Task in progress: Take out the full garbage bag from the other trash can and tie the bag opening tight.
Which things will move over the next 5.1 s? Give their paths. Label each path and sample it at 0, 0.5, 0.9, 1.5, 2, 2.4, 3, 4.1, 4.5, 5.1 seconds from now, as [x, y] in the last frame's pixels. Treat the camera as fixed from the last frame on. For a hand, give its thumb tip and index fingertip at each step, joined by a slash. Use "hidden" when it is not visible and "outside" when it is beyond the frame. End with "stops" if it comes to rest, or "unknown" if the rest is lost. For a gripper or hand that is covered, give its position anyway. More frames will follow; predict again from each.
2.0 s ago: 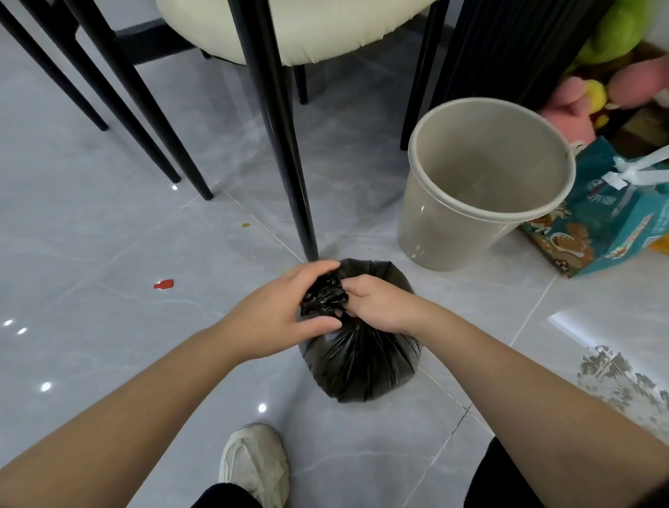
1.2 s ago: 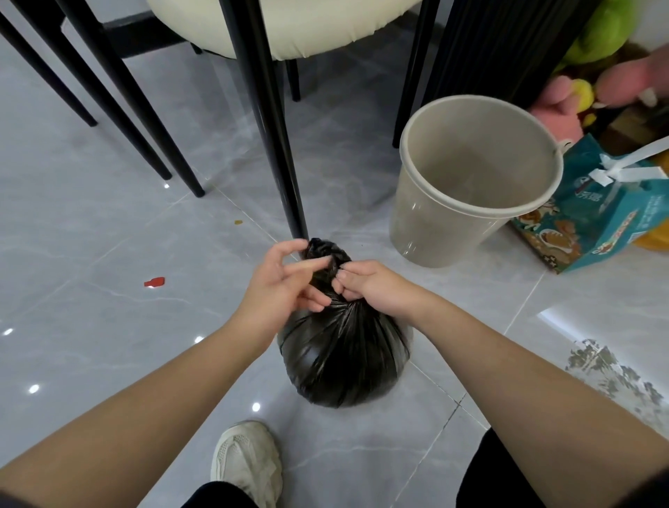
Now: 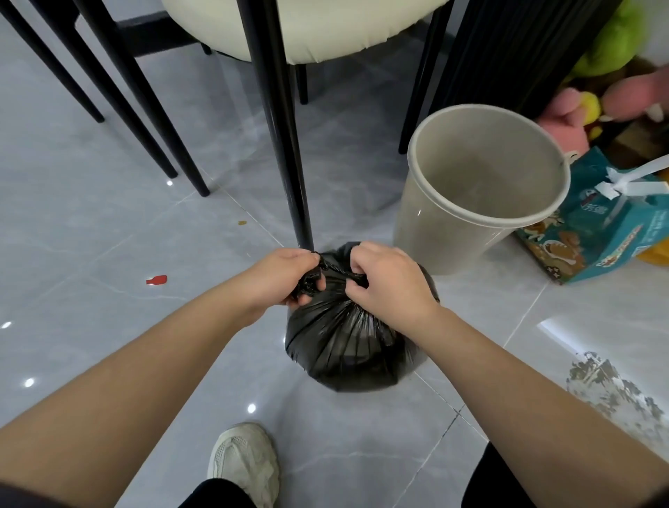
black garbage bag: [353, 320] [352, 310] [349, 310] [324, 299] [346, 308] [358, 305] [357, 314] [322, 338] [348, 298] [340, 289]
left hand: [320, 255]/[324, 277] [315, 243]/[321, 265] [315, 242]/[321, 265] [324, 237]/[328, 259] [328, 244]/[331, 268] [338, 238]/[337, 261] [340, 240]/[335, 264] [324, 244]/[328, 242] [306, 274]/[310, 282] [361, 284]/[359, 284]
right hand: [348, 278]/[360, 272] [335, 280]/[361, 274] [339, 288]/[362, 280] [340, 291]/[351, 274] [333, 289]/[342, 259] [342, 273]/[354, 249] [344, 269]/[349, 264] [321, 302]/[326, 306] [351, 261]/[348, 268] [366, 255]/[349, 251]

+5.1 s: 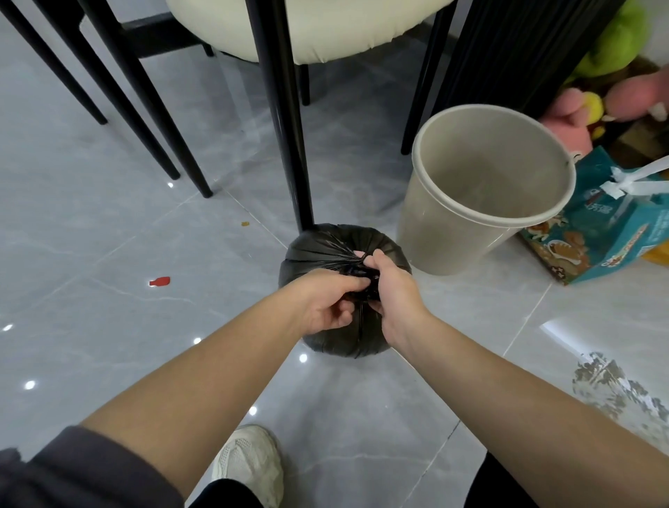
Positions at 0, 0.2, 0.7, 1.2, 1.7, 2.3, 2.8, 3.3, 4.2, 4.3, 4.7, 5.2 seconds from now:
black garbage bag: [346, 289] [351, 286] [352, 283] [338, 291] [349, 314] [363, 356] [363, 359] [373, 362] [363, 353] [366, 354] [361, 345] [370, 321]
left hand: [367, 284]/[365, 284] [356, 274]/[368, 274] [339, 257]/[339, 252] [333, 245]/[338, 241] [344, 256]/[360, 246] [359, 281]/[362, 279] [346, 275]/[365, 267] [380, 285]/[381, 273] [360, 282]/[371, 276] [359, 286]/[370, 280] [357, 278]/[361, 280] [359, 274]/[358, 276]
right hand: [371, 255]/[355, 251] [365, 249]/[347, 253] [355, 252]/[339, 247] [345, 256]/[341, 252] [347, 279]/[351, 270] [362, 303]/[355, 287] [368, 289]/[366, 279] [381, 280]/[381, 275] [370, 293]/[369, 281] [365, 294]/[365, 282] [367, 274]/[367, 274] [371, 269]/[365, 264]

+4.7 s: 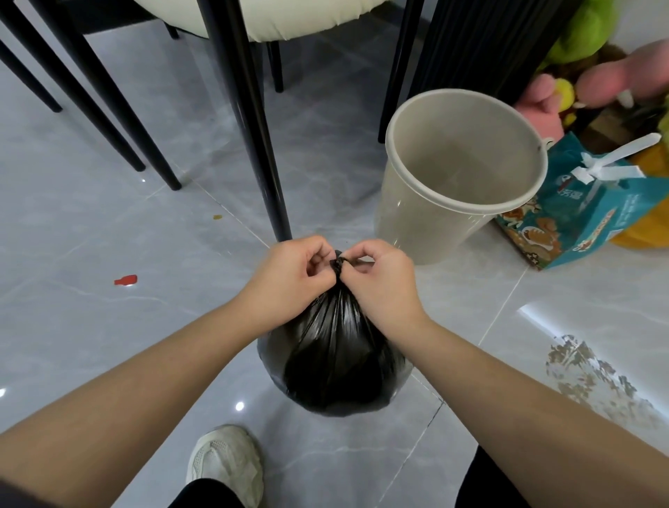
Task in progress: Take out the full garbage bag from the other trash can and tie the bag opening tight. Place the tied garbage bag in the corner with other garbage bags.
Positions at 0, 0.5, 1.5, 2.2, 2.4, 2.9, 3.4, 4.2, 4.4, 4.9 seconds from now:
black garbage bag: [334, 339] [343, 314] [324, 315] [323, 309] [324, 314] [282, 281] hidden hidden hidden hidden
left hand: [329, 270]/[333, 272] [331, 267]/[330, 268] [324, 251]/[327, 249] [338, 269]/[331, 266] [333, 262]/[332, 257] [249, 205]/[252, 192] unknown
right hand: [339, 266]/[339, 266] [343, 260]/[337, 256] [337, 255]/[338, 254] [335, 252]/[335, 257] [340, 258]/[331, 247] [268, 218]/[255, 208] unknown

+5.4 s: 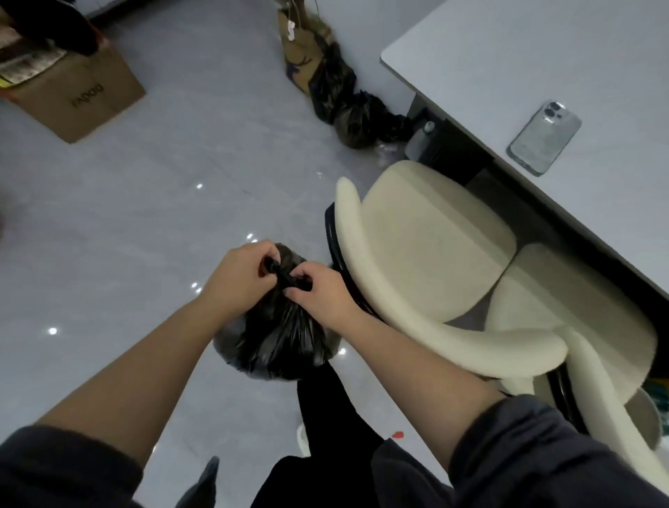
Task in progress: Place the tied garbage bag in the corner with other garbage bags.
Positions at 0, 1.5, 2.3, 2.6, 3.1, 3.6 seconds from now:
black garbage bag: [278, 319] [297, 77] [311, 102] [315, 104] [310, 117] [315, 122]
left hand: [268, 277]/[278, 268] [289, 69]/[294, 66] [311, 94]/[315, 94] [314, 100]/[321, 101] [300, 102]/[288, 102] [310, 108]/[305, 110]
right hand: [285, 290]/[290, 278] [304, 81]/[303, 81] [318, 109]/[317, 107] [320, 114]/[319, 109] [326, 124]/[337, 132] [332, 128]/[339, 133]

